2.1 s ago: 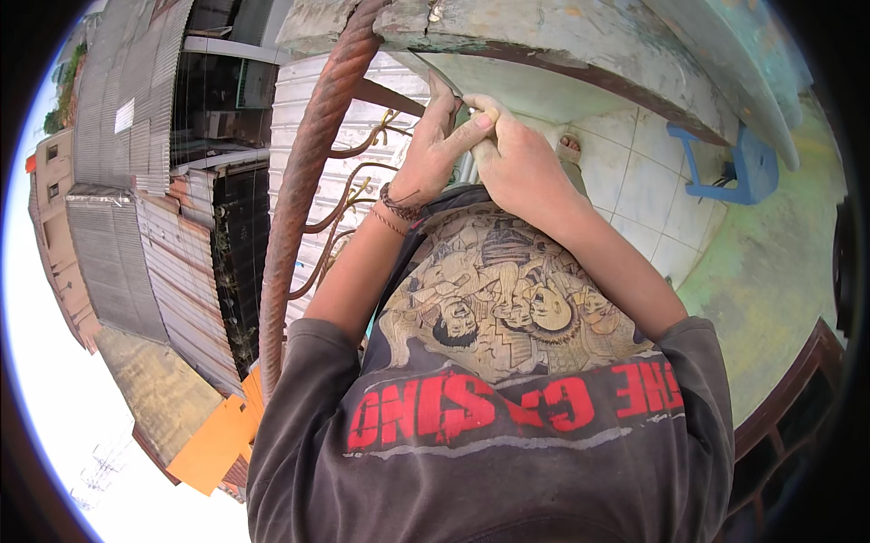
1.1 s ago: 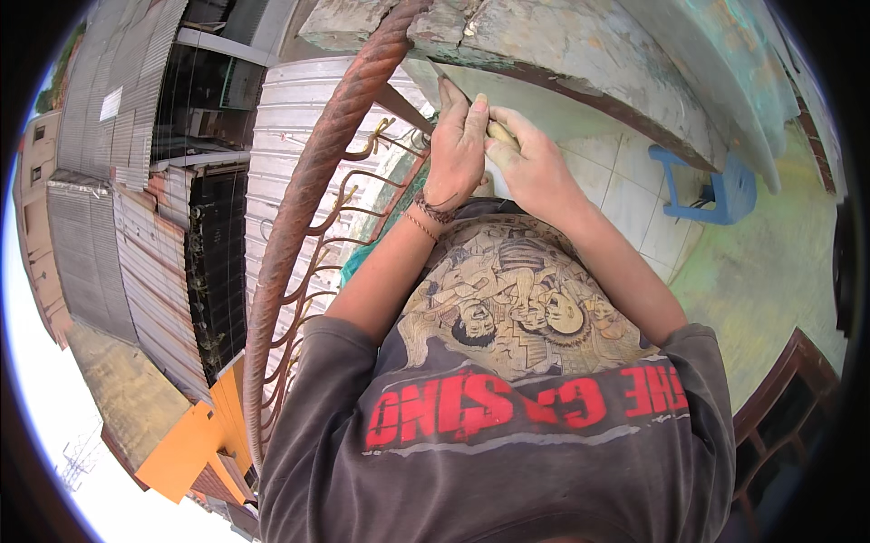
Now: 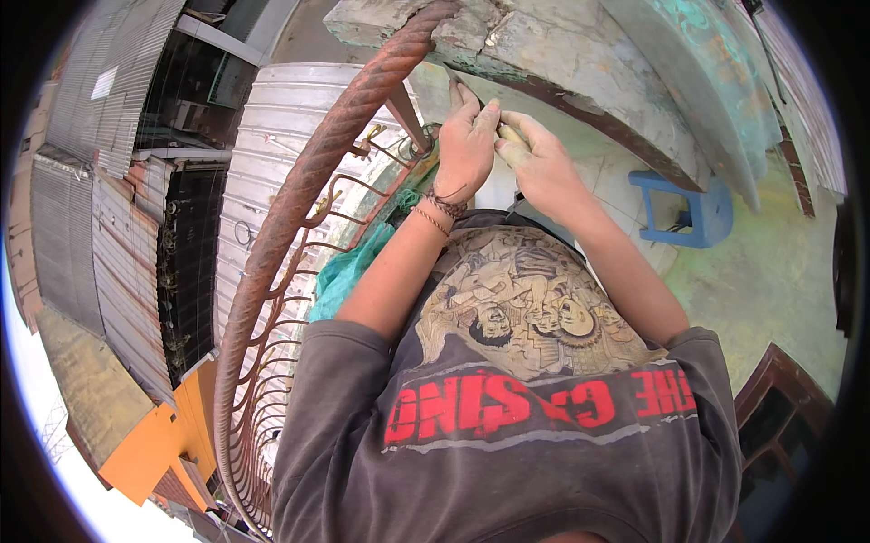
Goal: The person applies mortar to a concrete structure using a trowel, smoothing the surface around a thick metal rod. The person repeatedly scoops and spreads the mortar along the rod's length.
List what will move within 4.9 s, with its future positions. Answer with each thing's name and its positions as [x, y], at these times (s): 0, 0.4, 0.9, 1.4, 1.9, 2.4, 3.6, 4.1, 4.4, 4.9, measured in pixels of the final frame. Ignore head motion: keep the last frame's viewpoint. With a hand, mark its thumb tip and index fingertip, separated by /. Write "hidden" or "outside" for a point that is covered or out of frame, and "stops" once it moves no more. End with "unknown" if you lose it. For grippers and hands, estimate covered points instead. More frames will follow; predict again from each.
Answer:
metal scraper trowel with wooden handle: [483, 109] [494, 105] [528, 109] [547, 121] [530, 120] [547, 128] [561, 148] [547, 134] [550, 132] [548, 146]
left hand: [503, 110]/[492, 109] [504, 103]/[496, 111] [537, 110]/[518, 94] [561, 126]/[524, 87] [553, 129]/[513, 90] [541, 116]/[534, 134] [561, 129]/[555, 141] [544, 118]/[540, 118] [543, 115]/[538, 131] [540, 126]/[530, 140]
right hand: [512, 144]/[508, 121] [519, 141]/[516, 116] [544, 153]/[544, 124] [568, 160]/[566, 134] [557, 156]/[556, 129] [553, 153]/[553, 125] [572, 175]/[567, 146] [548, 154]/[544, 130] [555, 154]/[547, 129] [548, 161]/[545, 144]

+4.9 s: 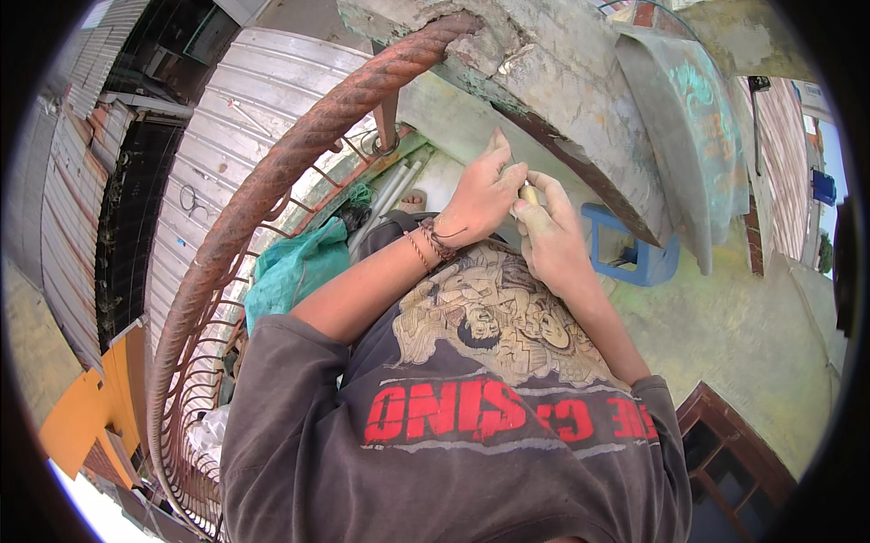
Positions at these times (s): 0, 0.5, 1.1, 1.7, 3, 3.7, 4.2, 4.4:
metal scraper trowel with wooden handle: [523, 186] [531, 176] [514, 155] [530, 217] [470, 131] [466, 152] [474, 157] [474, 157]
left hand: [522, 166]/[507, 176] [525, 161]/[511, 165] [522, 151]/[510, 140] [466, 86]/[460, 74] [447, 98]/[461, 114] [464, 130]/[480, 144] [471, 140]/[487, 134] [468, 134]/[488, 136]
right hand: [522, 203]/[520, 182] [533, 191]/[526, 171] [524, 187]/[520, 169] [536, 247]/[529, 240] [464, 153]/[481, 138] [451, 160]/[459, 144] [463, 160]/[462, 156] [462, 161]/[463, 156]

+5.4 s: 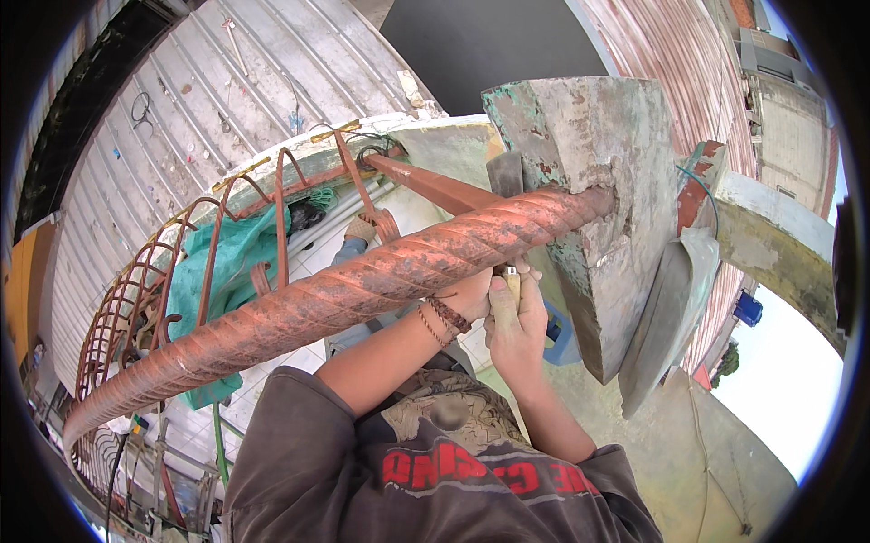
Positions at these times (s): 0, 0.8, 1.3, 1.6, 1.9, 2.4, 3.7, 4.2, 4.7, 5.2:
metal scraper trowel with wooden handle: [510, 270] [513, 260] [515, 244] [511, 242] [512, 243] [506, 232] [536, 338] [515, 361] [534, 380] [518, 370]
left hand: [511, 239]/[516, 266] [506, 221]/[523, 241] [504, 214]/[525, 223] [498, 223]/[513, 241] [501, 220]/[516, 241] [491, 236]/[512, 245] [497, 62]/[509, 58] [548, 211]/[531, 143] [526, 264]/[539, 202] [558, 365]/[589, 329]
right hand: [497, 281]/[499, 259] [507, 287]/[497, 281] [517, 266]/[507, 257] [507, 262]/[504, 267] [506, 261]/[506, 269] [507, 257]/[499, 245] [524, 380]/[527, 357] [511, 391]/[515, 367] [524, 407]/[527, 388] [512, 394]/[512, 381]

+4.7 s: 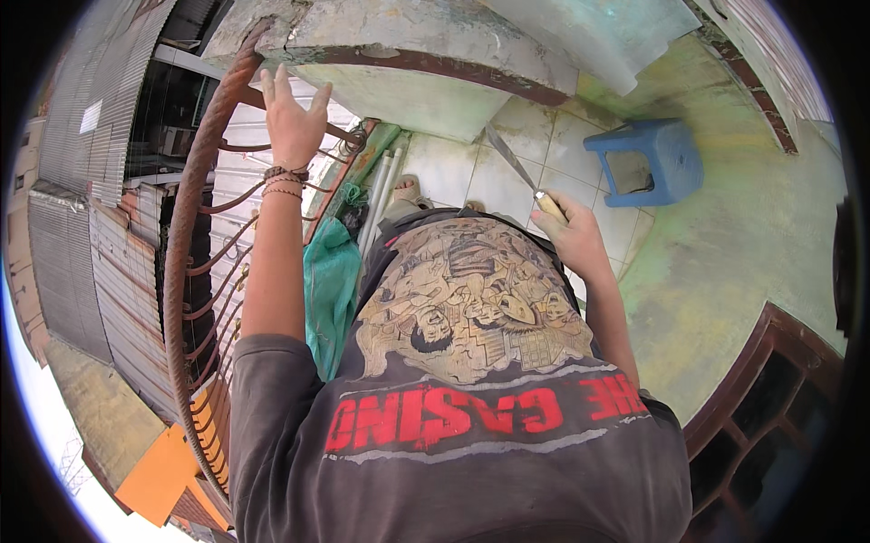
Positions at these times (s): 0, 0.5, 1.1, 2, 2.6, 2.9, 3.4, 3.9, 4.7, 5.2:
metal scraper trowel with wooden handle: [525, 176] [539, 193] [536, 207] [546, 100] [508, 99] [469, 185] [495, 142] [406, 69] [399, 74] [402, 84]
left hand: [331, 88]/[281, 64] [500, 130]/[472, 68] [399, 58]/[392, 21] [382, 173]/[375, 159] [403, 181]/[394, 181] [392, 173]/[380, 172] [412, 61]/[368, 48] [406, 63]/[404, 63] [410, 76]/[391, 59] [412, 88]/[387, 63]
right hand: [535, 215]/[539, 197] [549, 223]/[553, 214] [542, 236]/[547, 232] [560, 156]/[562, 140] [530, 136]/[537, 122] [494, 205]/[500, 193] [508, 169]/[515, 150] [430, 98]/[431, 69] [414, 95]/[417, 71] [416, 107]/[421, 83]

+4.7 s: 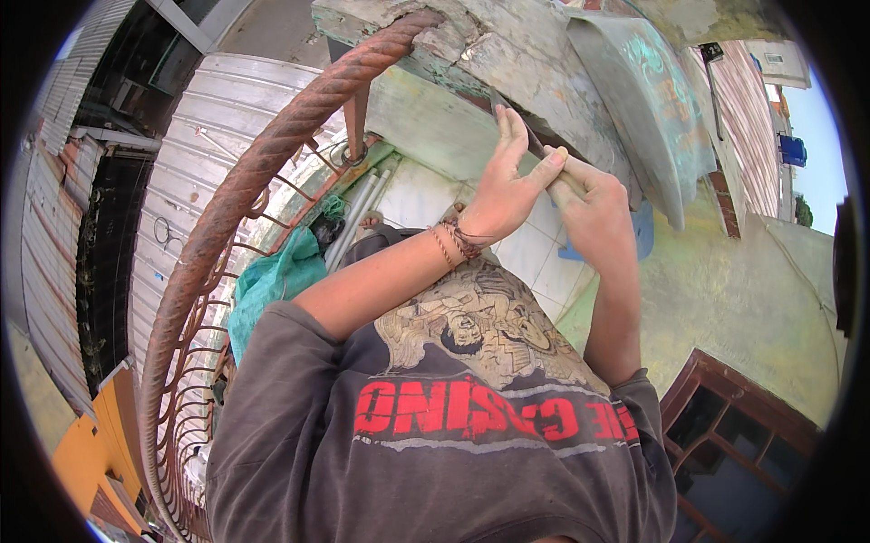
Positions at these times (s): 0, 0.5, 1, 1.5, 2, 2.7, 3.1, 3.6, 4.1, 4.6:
metal scraper trowel with wooden handle: [536, 144] [526, 150] [537, 153] [533, 146] [535, 154] [566, 171] [551, 190] [544, 176] [529, 176] [505, 187]
left hand: [558, 158]/[510, 113] [550, 166]/[503, 115] [553, 176]/[514, 124] [556, 166]/[511, 114] [551, 171]/[510, 124] [536, 134]/[534, 138] [523, 140]/[522, 150] [509, 144]/[514, 98] [466, 115]/[485, 102] [422, 101]/[428, 126]
right hand: [557, 177]/[554, 150] [540, 181]/[540, 156] [554, 186]/[553, 157] [554, 176]/[550, 149] [549, 203]/[550, 162] [594, 231]/[573, 190] [571, 243]/[553, 200] [543, 236]/[558, 202] [527, 238]/[551, 195] [535, 237]/[537, 195]

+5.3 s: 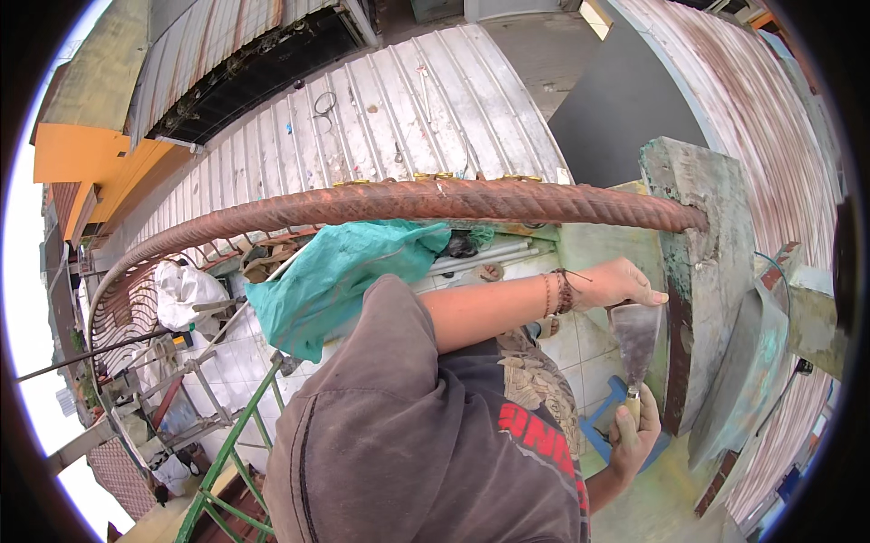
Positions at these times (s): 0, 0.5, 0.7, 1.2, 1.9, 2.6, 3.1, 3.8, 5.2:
metal scraper trowel with wooden handle: [635, 369] [628, 375] [623, 370] [654, 363] [681, 355] [682, 346] [678, 350] [664, 352] [664, 344]
left hand: [663, 298]/[627, 306] [663, 307]/[623, 312] [654, 311]/[628, 313] [653, 342]/[648, 309] [686, 365]/[679, 317] [690, 358]/[677, 308] [679, 369]/[681, 309] [665, 374]/[674, 312] [663, 369]/[676, 304]
right hand: [622, 408]/[638, 383] [612, 410]/[628, 386] [605, 408]/[622, 384] [635, 403]/[656, 381] [672, 392]/[687, 368] [677, 384]/[686, 361] [668, 388]/[683, 364] [648, 379]/[663, 362] [653, 369]/[662, 358]

